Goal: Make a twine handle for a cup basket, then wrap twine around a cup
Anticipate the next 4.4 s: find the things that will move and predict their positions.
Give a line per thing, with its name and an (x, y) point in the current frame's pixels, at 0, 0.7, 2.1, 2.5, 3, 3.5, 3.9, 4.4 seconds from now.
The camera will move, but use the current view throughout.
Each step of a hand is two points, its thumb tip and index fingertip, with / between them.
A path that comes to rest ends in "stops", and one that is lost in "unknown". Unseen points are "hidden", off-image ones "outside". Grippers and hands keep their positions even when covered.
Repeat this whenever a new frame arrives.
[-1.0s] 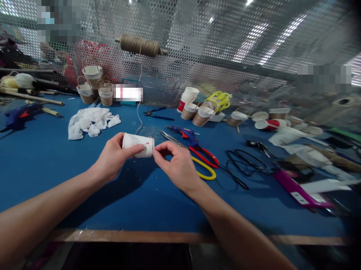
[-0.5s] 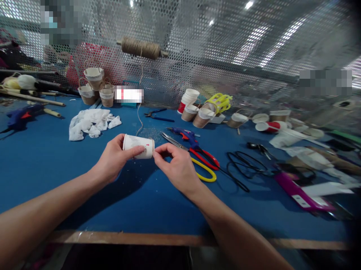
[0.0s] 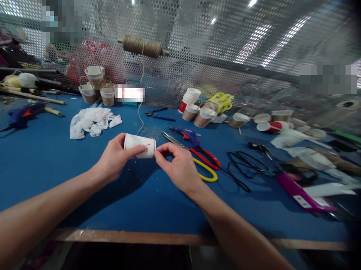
white paper cup: (140, 146) (139, 149) (148, 155) (147, 156) stops
strand of jute twine: (142, 122) (142, 124) (144, 127) (144, 127) (146, 124) (150, 126) (150, 126) (146, 127)
left hand: (146, 145)/(137, 141) (143, 142)/(140, 141) (152, 167)/(158, 167) (153, 161)/(156, 160) (152, 160)/(154, 159) (152, 156)/(152, 156) (152, 155)/(153, 155) (152, 158)/(153, 155)
right hand: (156, 153)/(154, 155) (155, 154)/(155, 154) (157, 148)/(152, 144) (160, 143)/(157, 146) (161, 146)/(164, 147) (161, 144)/(165, 145) (159, 145)/(162, 147) (157, 146)/(160, 147)

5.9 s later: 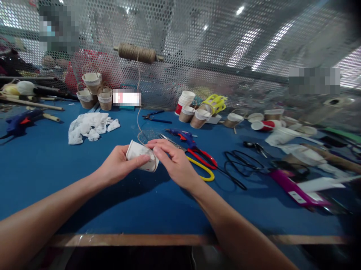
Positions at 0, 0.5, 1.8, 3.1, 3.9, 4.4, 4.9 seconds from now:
white paper cup: (142, 156) (141, 159) (134, 151) stops
strand of jute twine: (140, 130) (134, 129) (130, 125) stops
blue hot glue gun: (185, 137) (185, 137) (188, 142) (183, 156) (184, 155) (185, 156) (188, 153)
left hand: (150, 157)/(150, 157) (149, 156)/(147, 159) (141, 145)/(139, 147) stops
right hand: (155, 148)/(145, 148) (155, 152)/(137, 151) (176, 155)/(175, 157) (173, 165)/(175, 167) (175, 164)/(178, 168) (174, 167)/(171, 164) (175, 164)/(179, 169)

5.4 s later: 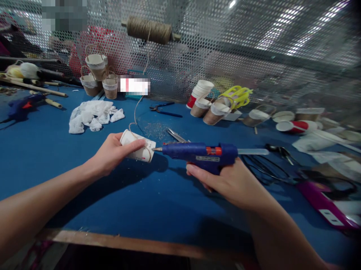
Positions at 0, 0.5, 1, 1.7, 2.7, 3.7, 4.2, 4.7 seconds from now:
blue hot glue gun: (205, 154) (206, 153) (209, 149) (209, 154) (210, 154) (209, 157) (211, 154) (212, 157)
left hand: (147, 141)/(145, 144) (147, 141)/(145, 144) (147, 143)/(146, 145) (147, 142)/(145, 146) (148, 143)/(146, 146) (146, 152)/(141, 159) (146, 154)/(139, 162) (145, 149)/(144, 155)
right hand: (185, 165)/(194, 174) (186, 165)/(194, 174) (189, 160)/(199, 173) (188, 165)/(203, 178) (189, 165)/(198, 175) (192, 164)/(195, 170) (194, 162)/(193, 169) (193, 167)/(198, 172)

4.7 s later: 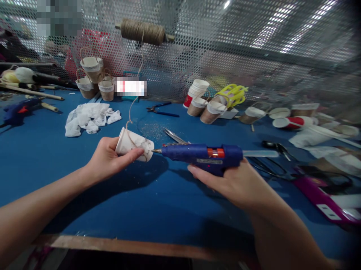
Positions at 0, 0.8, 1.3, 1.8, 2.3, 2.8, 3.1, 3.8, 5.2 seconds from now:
blue hot glue gun: (208, 156) (207, 153) (205, 150) (202, 153) (204, 144) (200, 150) (204, 145) (202, 143) (207, 131)
left hand: (141, 151)/(140, 156) (143, 148)/(141, 148) (141, 144)/(142, 145) (141, 143)/(141, 143) (140, 147)/(141, 148) (140, 144)/(141, 144) (140, 144)/(141, 143) (139, 145)/(140, 145) (139, 146)/(139, 145)
right hand: (189, 166)/(194, 171) (187, 165)/(194, 175) (186, 164)/(190, 174) (183, 167)/(188, 176) (186, 157)/(189, 169) (184, 162)/(189, 174) (187, 159)/(188, 170) (184, 156)/(188, 169) (192, 142)/(194, 149)

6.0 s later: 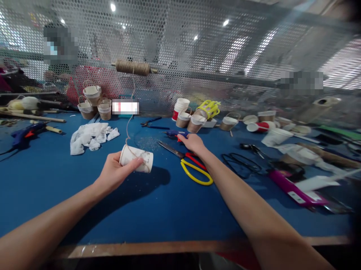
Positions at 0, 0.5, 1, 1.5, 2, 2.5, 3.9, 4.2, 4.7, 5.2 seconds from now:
white paper cup: (136, 158) (144, 169) (144, 167) (142, 167) stops
strand of jute twine: (127, 131) (133, 135) (132, 138) (135, 141) (146, 137) (146, 137) (144, 138) (143, 138) (143, 139) (141, 140)
left hand: (143, 158)/(143, 159) (150, 174)/(146, 181) (151, 172)/(150, 172) (149, 170)/(149, 169) (148, 165)/(146, 164) (149, 166)/(147, 165) (150, 168)/(147, 165) (149, 167)/(146, 165) (147, 164)/(144, 162) (146, 161)/(143, 161)
right hand: (178, 136)/(183, 142) (134, 160)/(133, 161) (151, 142)/(151, 155) (150, 153)/(154, 155) (155, 150)/(157, 148) (156, 150)/(157, 149) (154, 151)/(155, 151) (153, 152)/(153, 152) stops

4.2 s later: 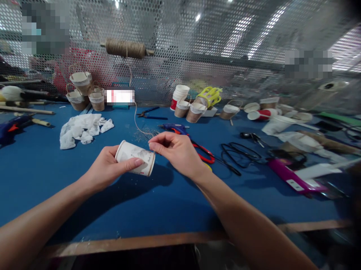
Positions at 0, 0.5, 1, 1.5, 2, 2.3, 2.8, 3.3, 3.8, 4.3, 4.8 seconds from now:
white paper cup: (135, 158) (134, 158) (134, 158) (134, 159) (135, 158) (133, 155) (131, 150) (133, 147) stops
left hand: (143, 160)/(141, 158) (142, 157)/(139, 155) (141, 154)/(138, 154) (140, 151)/(140, 152) (141, 154)/(139, 154) (139, 153)/(137, 151) (135, 142)/(135, 145) (138, 152)/(124, 133) (139, 153)/(124, 134) (138, 153)/(126, 135) (136, 148)/(123, 130)
right hand: (149, 144)/(149, 144) (147, 145)/(148, 145) (147, 145)/(147, 146) (147, 145)/(147, 147) (147, 145)/(147, 146) (148, 142)/(145, 148) (149, 144)/(142, 143) (151, 144)/(144, 145) (150, 146)/(143, 146) (150, 146)/(144, 147) (151, 144)/(145, 144)

